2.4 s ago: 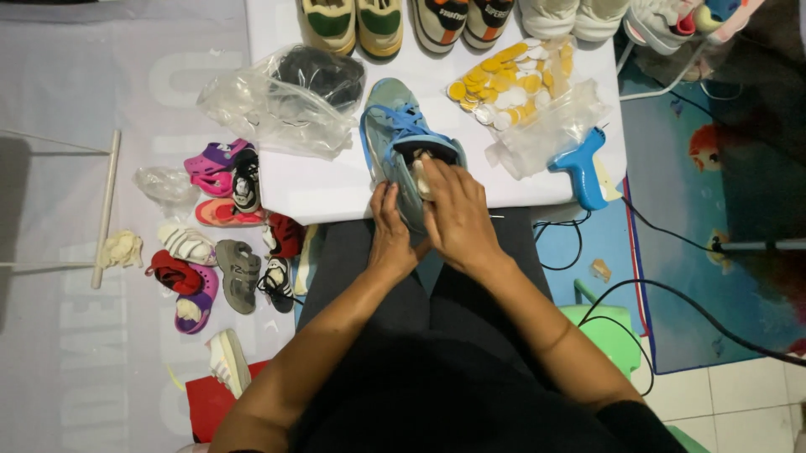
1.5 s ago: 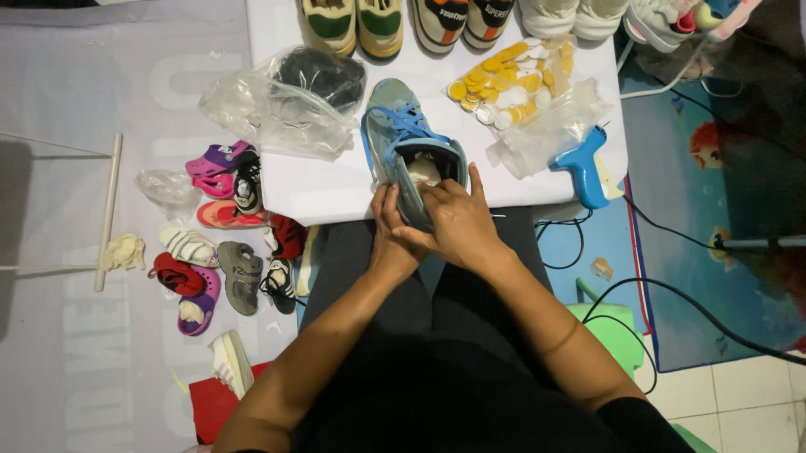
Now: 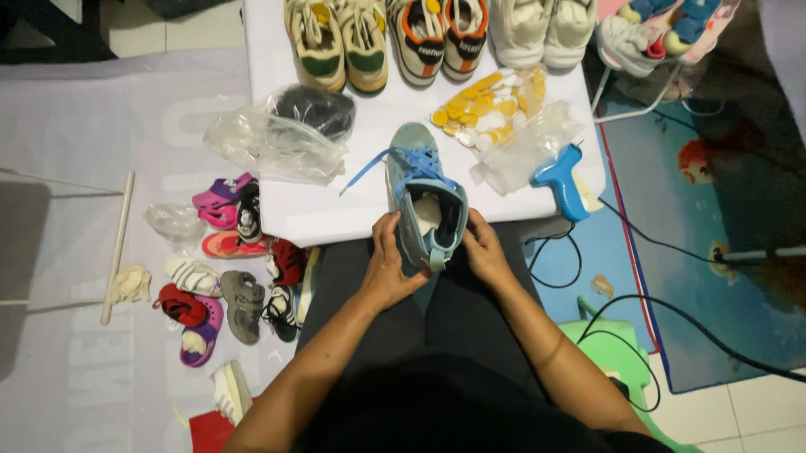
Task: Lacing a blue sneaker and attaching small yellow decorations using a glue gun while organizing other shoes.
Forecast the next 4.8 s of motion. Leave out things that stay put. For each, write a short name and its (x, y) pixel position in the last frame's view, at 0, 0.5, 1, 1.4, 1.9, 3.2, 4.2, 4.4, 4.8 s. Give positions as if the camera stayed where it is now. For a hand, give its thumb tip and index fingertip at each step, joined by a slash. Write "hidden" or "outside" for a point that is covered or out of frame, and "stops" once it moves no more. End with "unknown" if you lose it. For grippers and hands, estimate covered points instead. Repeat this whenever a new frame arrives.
blue sneaker: (423, 199) (427, 200) (425, 200) (428, 196) (429, 199) (430, 213) stops
blue shoelace: (417, 166) (423, 165) (459, 185) (446, 173) (438, 181) (448, 209) (450, 204) (451, 206) (452, 213)
left hand: (430, 269)/(400, 209) (436, 274)/(404, 211) (433, 210)/(421, 180) (420, 210)/(422, 180) (423, 215)/(424, 190) (462, 246)/(457, 229) (449, 221)/(445, 217) (450, 222)/(448, 220) (440, 215)/(431, 200)
right hand: (455, 226)/(448, 211) (463, 223)/(459, 224) (559, 156)/(539, 137) (470, 200)/(463, 198) (464, 195)/(460, 195) (446, 205)/(444, 195) (450, 219)/(450, 207) stops

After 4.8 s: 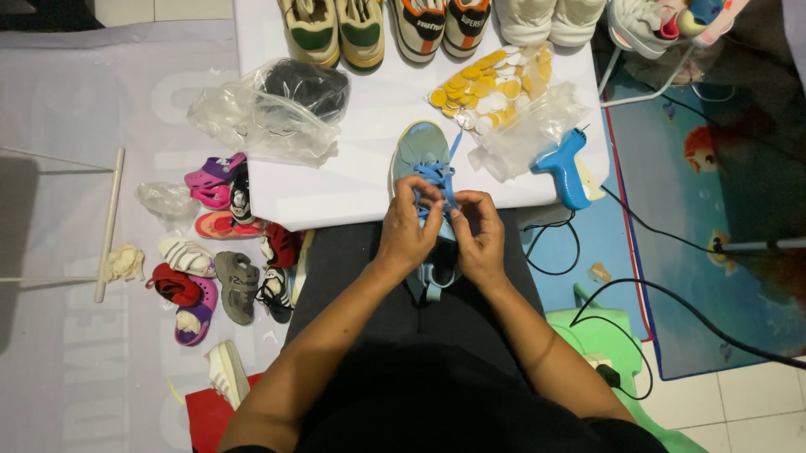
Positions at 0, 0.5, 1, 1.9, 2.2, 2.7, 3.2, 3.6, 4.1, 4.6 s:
blue shoelace: (438, 187) (446, 188) (447, 188) (450, 193) (450, 192) (449, 193) (447, 191) (450, 195) stops
left hand: (438, 202)/(428, 186) (447, 209)/(454, 192) (447, 208)/(459, 190) (447, 213)/(447, 224) (453, 225)/(451, 231) (451, 221)/(448, 222) (450, 214)/(451, 216) (448, 210)/(457, 210) (452, 220)/(460, 224) (459, 224)/(456, 215)
right hand: (451, 210)/(451, 196) (448, 212)/(446, 209) (449, 210)/(445, 216) (453, 213)/(451, 211) (456, 213)/(452, 210) (451, 213)/(469, 201) (457, 211)/(458, 215) (467, 209)/(470, 210) (470, 210)/(463, 201) (470, 212)/(464, 205)

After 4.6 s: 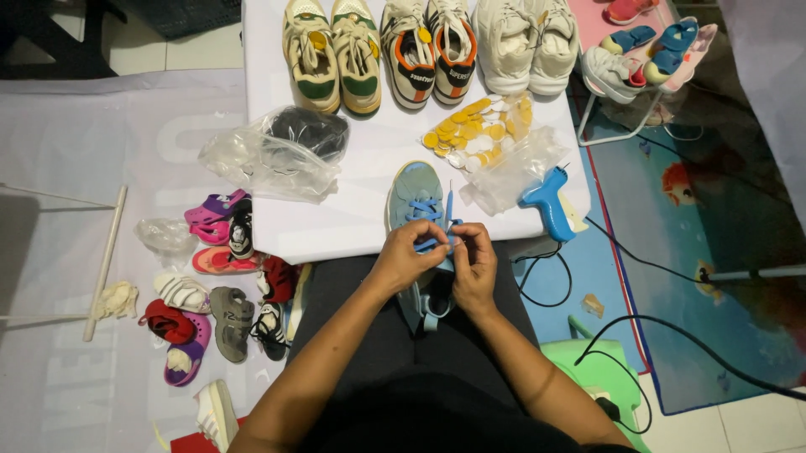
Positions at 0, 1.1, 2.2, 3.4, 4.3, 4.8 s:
blue sneaker: (419, 240) (420, 245) (418, 248) (412, 251) (383, 254) (361, 250)
blue shoelace: (438, 229) (433, 233) (416, 239) (414, 240) (349, 254) (328, 239)
left hand: (448, 251)/(445, 243) (431, 236)/(429, 221) (346, 269)/(337, 223) (384, 277)/(384, 283) (309, 242)/(312, 241) (288, 222)/(296, 216)
right hand: (456, 238)/(451, 232) (443, 244)/(447, 239) (445, 249)/(443, 250) (435, 251)/(435, 252) (393, 266)/(391, 262) (377, 254)/(376, 248)

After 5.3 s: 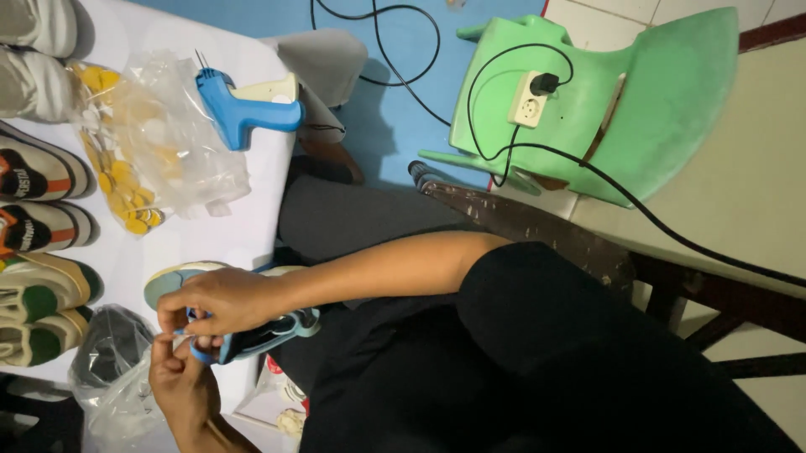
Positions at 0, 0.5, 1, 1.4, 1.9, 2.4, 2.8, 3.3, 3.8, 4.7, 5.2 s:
blue sneaker: (227, 312) (229, 322) (215, 300) (200, 308) (176, 307) (190, 295) (189, 286) (166, 290) (215, 296) (224, 279) (224, 277)
blue shoelace: (199, 342) (197, 341) (188, 330) (163, 340) (128, 341) (140, 322) (134, 308) (109, 318) (178, 287) (211, 260) (213, 264)
left hand: (197, 341)/(176, 333) (201, 338)/(191, 338) (178, 327)/(176, 325) (157, 335)/(150, 337) (115, 339)/(115, 329) (139, 327)/(146, 338) (136, 310)/(133, 290) (97, 322)/(111, 299) (173, 301)/(173, 286) (208, 292)/(206, 273) (229, 276)/(223, 260)
right hand: (193, 332)/(179, 332) (185, 328)/(176, 324) (203, 320)/(181, 325) (179, 323)/(161, 330) (136, 325)/(124, 326) (133, 310)/(134, 299) (135, 299)/(132, 287) (107, 304)/(106, 296) (191, 285)/(174, 277) (191, 204)/(202, 216) (219, 281)/(207, 268)

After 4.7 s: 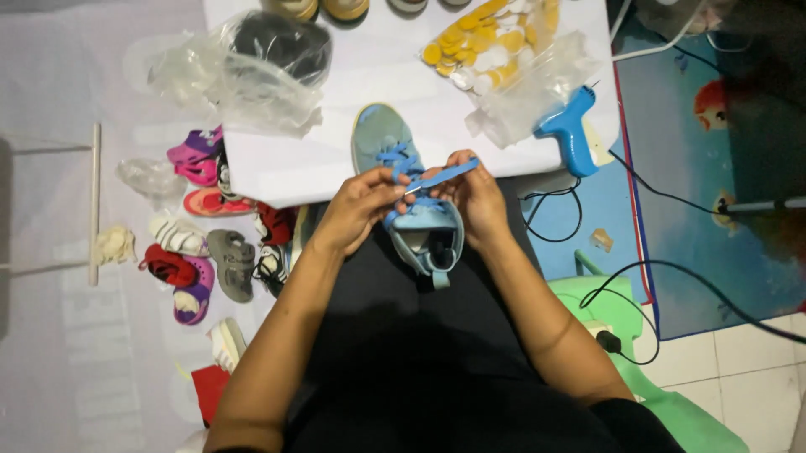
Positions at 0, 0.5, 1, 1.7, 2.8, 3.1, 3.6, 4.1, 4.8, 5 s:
blue sneaker: (407, 195) (413, 196) (421, 207) (420, 206) (420, 203) (419, 202) (419, 198) (415, 176) (414, 170) (416, 168)
blue shoelace: (422, 180) (424, 184) (428, 193) (428, 196) (427, 195) (424, 190) (420, 184) (416, 167) (430, 163) (428, 155)
left hand: (403, 191)/(406, 178) (412, 197)/(416, 186) (418, 208)/(427, 196) (420, 209)/(433, 199) (413, 202)/(415, 195) (412, 197)/(421, 180) (402, 185)/(411, 171) (390, 176)/(381, 164) (440, 228)/(396, 168) (411, 194)/(410, 157)
right hand: (468, 154)/(453, 161) (424, 199)/(425, 183) (438, 206)/(443, 169) (434, 213)/(433, 199) (441, 213)/(442, 208) (435, 210)/(436, 207) (440, 192)/(440, 192) (484, 147)/(475, 159) (504, 172)/(498, 149) (487, 182)/(480, 157)

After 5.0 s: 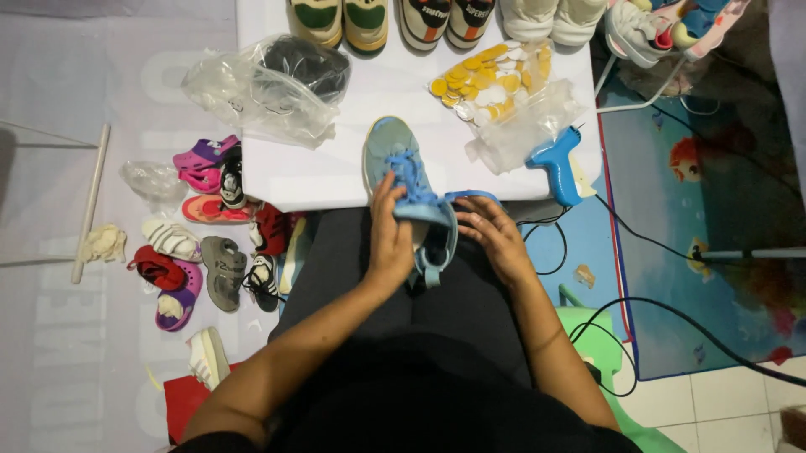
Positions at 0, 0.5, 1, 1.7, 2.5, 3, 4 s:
blue sneaker: (409, 198) (418, 154) (419, 163) stops
blue shoelace: (422, 186) (420, 125) (421, 132) (433, 140) stops
left hand: (403, 221)/(407, 186) (400, 147)/(396, 119) (378, 172)/(383, 174) (375, 175)/(383, 174) (379, 181)/(386, 179) (384, 181)/(391, 175) (381, 176)/(388, 169)
right hand: (474, 216)/(467, 193) (487, 220)/(490, 200) (472, 198)/(476, 198) (436, 205)/(431, 197) (526, 154)/(531, 146) (519, 154)/(523, 146) (532, 160)/(543, 145)

